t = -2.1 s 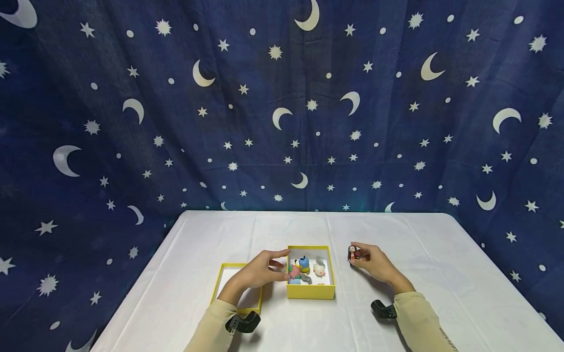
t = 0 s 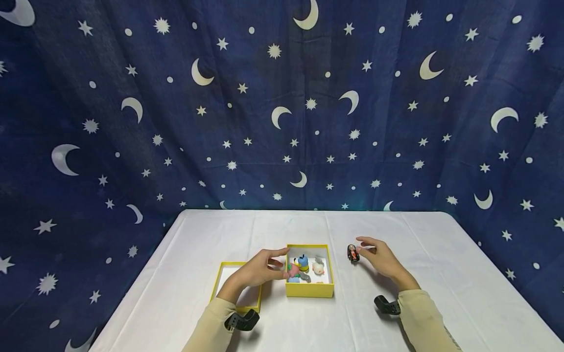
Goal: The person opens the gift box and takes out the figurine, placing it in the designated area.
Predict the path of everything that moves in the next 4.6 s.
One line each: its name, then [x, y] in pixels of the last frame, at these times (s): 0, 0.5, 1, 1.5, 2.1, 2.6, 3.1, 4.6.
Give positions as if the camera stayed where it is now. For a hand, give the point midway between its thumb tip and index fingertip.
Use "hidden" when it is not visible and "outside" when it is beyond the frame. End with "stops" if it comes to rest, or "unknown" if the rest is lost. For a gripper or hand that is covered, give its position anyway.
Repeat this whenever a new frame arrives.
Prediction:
right hand: [359, 245] [356, 240] [345, 240] [333, 244] [316, 257] [306, 261] [306, 262] [308, 271]

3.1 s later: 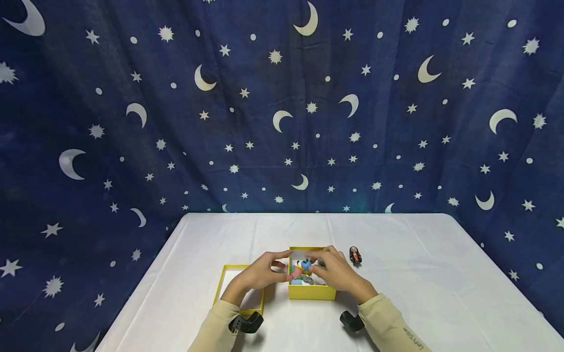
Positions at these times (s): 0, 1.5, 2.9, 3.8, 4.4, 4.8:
yellow and blue minion figurine: [305, 265] [306, 270] [307, 251] [303, 283] [302, 281] [305, 273]
right hand: [309, 264] [311, 273] [312, 253] [310, 258] [304, 281] [309, 270]

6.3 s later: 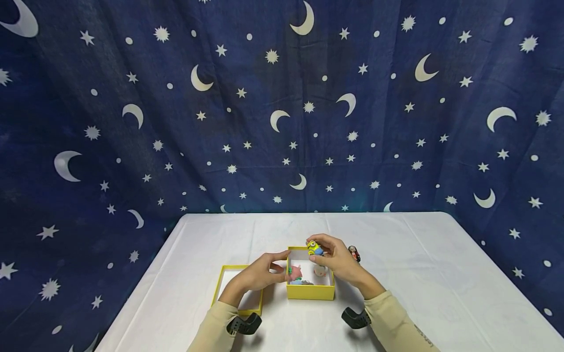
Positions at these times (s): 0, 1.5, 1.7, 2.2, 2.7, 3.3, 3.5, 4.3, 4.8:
yellow and blue minion figurine: [316, 248] [337, 240] [345, 235] [354, 233] [363, 232] [366, 231] [367, 232] [368, 242] [368, 247]
right hand: [310, 250] [333, 239] [342, 234] [352, 231] [361, 229] [366, 229] [366, 229] [368, 239] [368, 245]

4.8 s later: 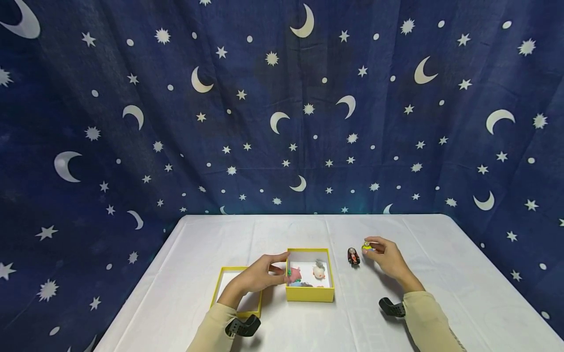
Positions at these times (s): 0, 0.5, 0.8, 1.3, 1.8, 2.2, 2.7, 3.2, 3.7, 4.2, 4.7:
right hand: [367, 246] [368, 249] [368, 251] [367, 252] [366, 252] [366, 252] [369, 248] [368, 241] [358, 237] [345, 241] [326, 253]

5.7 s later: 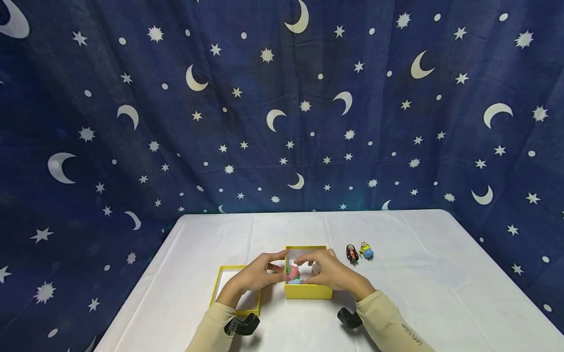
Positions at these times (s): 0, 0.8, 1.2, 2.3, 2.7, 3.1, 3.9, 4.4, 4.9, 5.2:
small peach-orange figurine: hidden hidden hidden hidden hidden [319, 286] [317, 283] [315, 274] [315, 254] [319, 247]
left hand: [291, 265] [292, 264] [291, 265] [292, 265] [292, 265] [294, 267] [295, 275] stops
right hand: [301, 275] [305, 279] [307, 278] [307, 277] [310, 276] [317, 277] [317, 278] [312, 271] [311, 259] [314, 254]

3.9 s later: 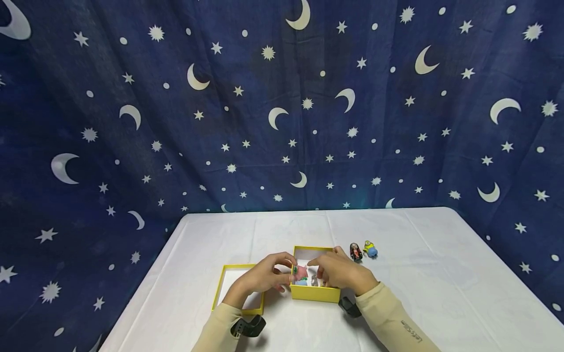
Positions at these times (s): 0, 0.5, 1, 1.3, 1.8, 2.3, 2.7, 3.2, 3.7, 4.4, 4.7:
small peach-orange figurine: [320, 283] [318, 273] [318, 253] [322, 246] [325, 244] [329, 242] [330, 240] [338, 235] [357, 228] [379, 227] [384, 231]
right hand: [320, 277] [315, 270] [314, 258] [317, 253] [320, 250] [327, 243] [329, 239] [338, 236] [357, 230] [380, 226] [385, 231]

